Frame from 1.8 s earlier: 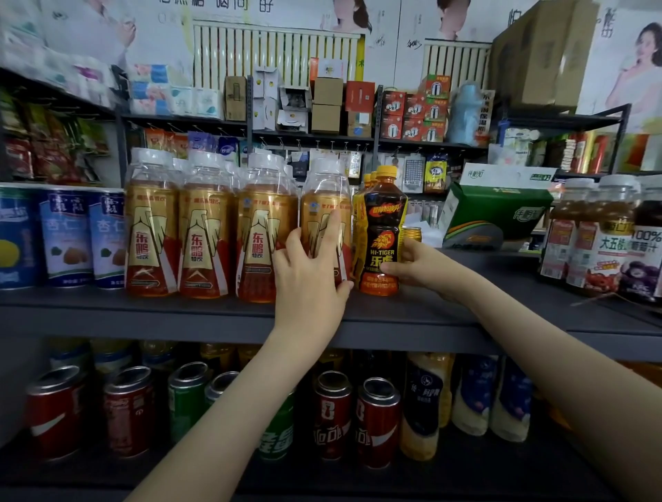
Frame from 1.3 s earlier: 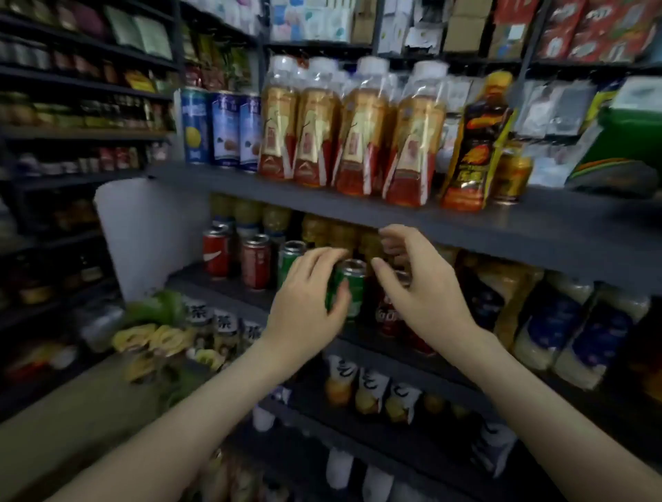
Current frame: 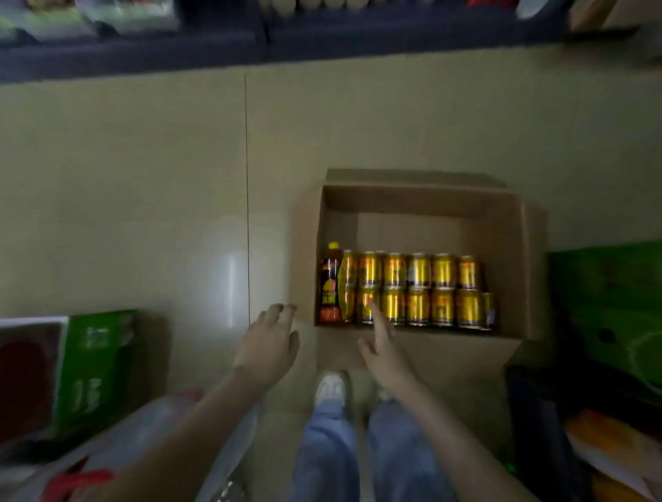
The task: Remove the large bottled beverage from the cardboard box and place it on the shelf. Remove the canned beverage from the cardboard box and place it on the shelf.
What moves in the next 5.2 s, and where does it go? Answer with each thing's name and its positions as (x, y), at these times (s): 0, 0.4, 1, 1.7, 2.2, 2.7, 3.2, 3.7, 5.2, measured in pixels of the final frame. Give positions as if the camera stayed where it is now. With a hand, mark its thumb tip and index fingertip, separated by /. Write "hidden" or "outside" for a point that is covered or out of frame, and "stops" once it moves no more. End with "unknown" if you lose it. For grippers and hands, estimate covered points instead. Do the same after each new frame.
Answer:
black and yellow Hi-Tiger bottle: (330, 285) (329, 280) (601, 296) hidden hidden hidden hidden hidden hidden
left hand: (295, 327)/(294, 301) (300, 320)/(290, 294) (579, 254)/(543, 219) unknown
right hand: (360, 337)/(370, 294) (320, 298)/(339, 265) (530, 340)/(643, 236) unknown

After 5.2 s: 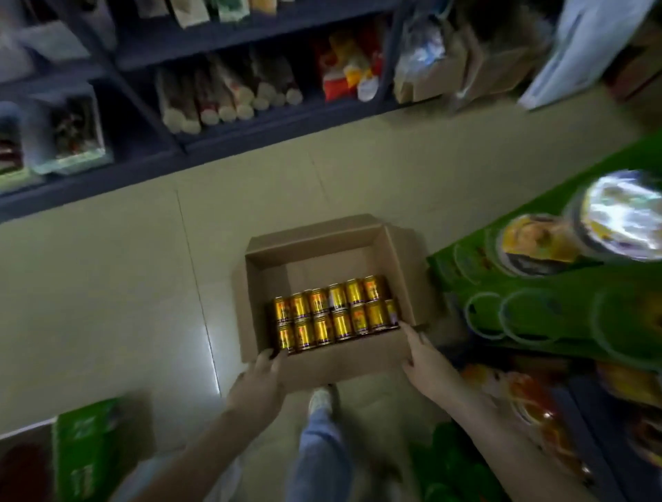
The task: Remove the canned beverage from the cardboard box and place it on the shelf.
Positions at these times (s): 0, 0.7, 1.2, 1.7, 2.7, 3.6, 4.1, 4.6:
gold Red Bull can: (376, 316) (371, 310) (327, 309) (329, 315) (334, 247) hidden hidden hidden
gold Red Bull can: (371, 289) (371, 289) (371, 289) (369, 286) (436, 275) hidden hidden hidden
left hand: (284, 379)/(285, 342) (328, 348)/(325, 329) (334, 305)/(323, 293) (336, 313)/(326, 304) (358, 238)/(342, 204) unknown
right hand: (404, 360)/(400, 318) (368, 322)/(375, 296) (326, 324)/(329, 293) (364, 300)/(367, 272) (433, 328)/(467, 226) unknown

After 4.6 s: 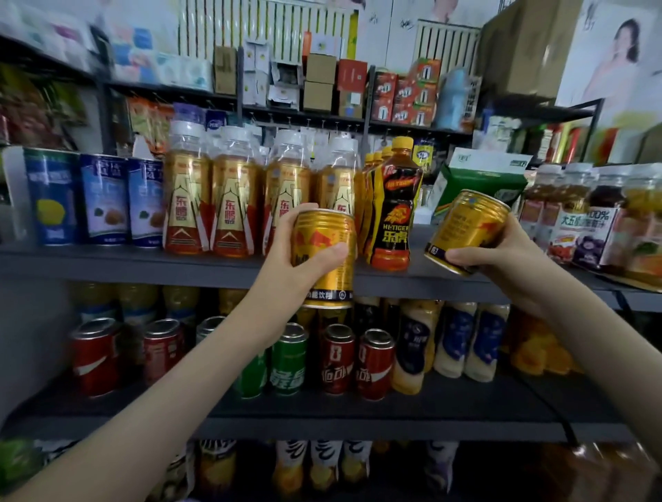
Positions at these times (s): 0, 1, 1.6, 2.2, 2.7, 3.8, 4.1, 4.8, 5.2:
gold Red Bull can: (323, 259) (404, 230) (389, 221) (383, 219) (438, 233) (441, 236) (425, 236) stops
gold Red Bull can: (467, 232) (435, 233) (434, 232) (417, 229) (452, 226) (452, 226) hidden hidden hidden
left hand: (347, 247)/(325, 205) (432, 224)/(398, 189) (416, 214)/(384, 179) (408, 212)/(380, 176) (464, 228)/(434, 179) (410, 237)/(417, 195) (410, 238)/(418, 195) (405, 255)/(404, 211) (330, 474)/(318, 423)
right hand: (447, 260)/(463, 210) (431, 253)/(426, 207) (430, 232)/(415, 209) (397, 223)/(410, 219) (453, 175)/(444, 180) (439, 232)/(433, 220) (423, 237)/(415, 223) (435, 246)/(449, 207) (341, 480)/(325, 440)

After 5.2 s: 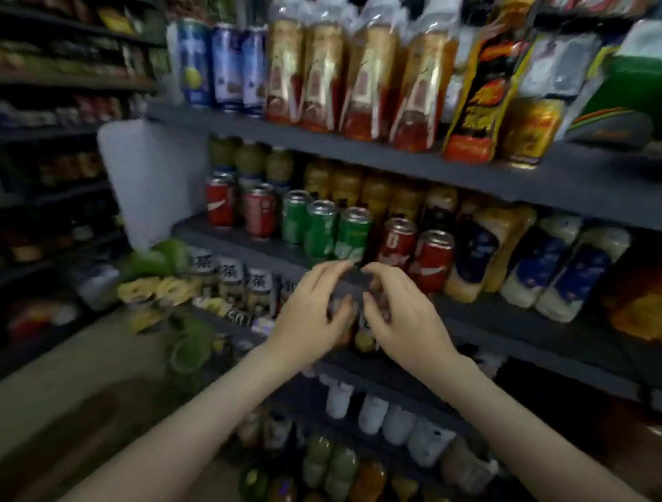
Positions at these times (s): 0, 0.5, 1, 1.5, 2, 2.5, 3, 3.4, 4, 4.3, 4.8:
gold Red Bull can: hidden hidden (109, 450) (109, 450) (108, 449) (60, 408) (70, 313) (251, 313) (486, 183) (535, 95) (550, 130)
gold Red Bull can: hidden hidden outside outside outside (5, 446) (15, 303) (207, 295) (376, 160) (363, 93) (444, 90)
left hand: (354, 293)/(355, 260) outside outside outside outside (17, 444)/(11, 430) (23, 312)/(40, 284) (218, 307)/(230, 261) (384, 180)/(395, 108) (376, 115)/(377, 40) (449, 116)/(462, 44)
right hand: (360, 298)/(356, 270) (114, 472)/(111, 438) (36, 474)/(36, 453) (104, 460)/(94, 442) (105, 458)/(99, 445) (57, 417)/(59, 395) (61, 317)/(91, 292) (232, 323)/(280, 282) (475, 195)/(560, 121) (506, 104)/(611, 47) (524, 145)/(578, 99)

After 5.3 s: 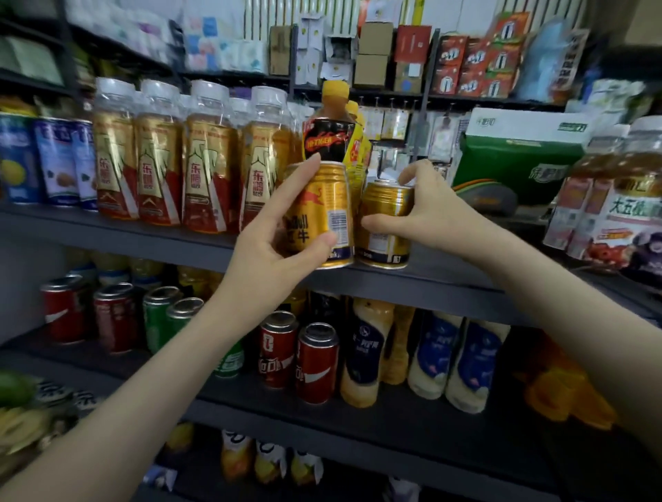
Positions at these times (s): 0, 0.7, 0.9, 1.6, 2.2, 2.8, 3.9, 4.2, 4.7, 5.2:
gold Red Bull can: (319, 215) (311, 195) (337, 190) (492, 202) (443, 216) (437, 208) (430, 206) stops
left hand: (332, 235)/(320, 159) (325, 214)/(315, 134) (361, 214)/(354, 129) (378, 258)/(384, 181) (403, 218)/(406, 168) (394, 224)/(399, 172) (393, 256)/(408, 204) (336, 365)/(350, 313) outside outside
right hand: (361, 218)/(394, 178) (371, 217)/(378, 183) (385, 163)/(392, 134) (486, 199)/(480, 180) (429, 219)/(442, 195) (440, 213)/(429, 172) (468, 240)/(469, 208) (434, 328)/(426, 287) outside outside

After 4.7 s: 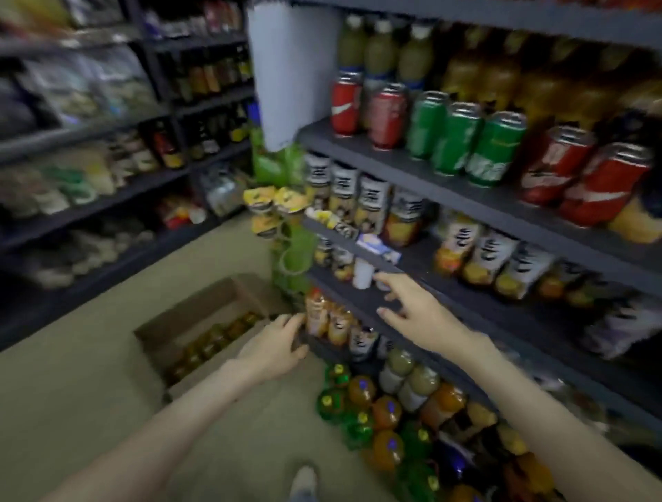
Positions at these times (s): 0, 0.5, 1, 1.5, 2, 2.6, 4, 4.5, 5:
gold Red Bull can: hidden hidden (213, 315) (240, 336) (222, 303) (222, 197) outside outside outside
gold Red Bull can: hidden hidden (176, 325) (191, 346) (177, 313) (201, 191) outside outside outside
left hand: (310, 342)/(306, 308) (145, 352)/(141, 340) (173, 354)/(172, 346) (203, 349)/(196, 341) (189, 318)/(184, 307) (198, 196)/(208, 174) outside outside outside
right hand: (376, 304)/(370, 270) (231, 305)/(223, 288) (224, 324)/(222, 313) (240, 347)/(236, 328) (217, 313)/(223, 294) (210, 211)/(231, 180) outside outside outside

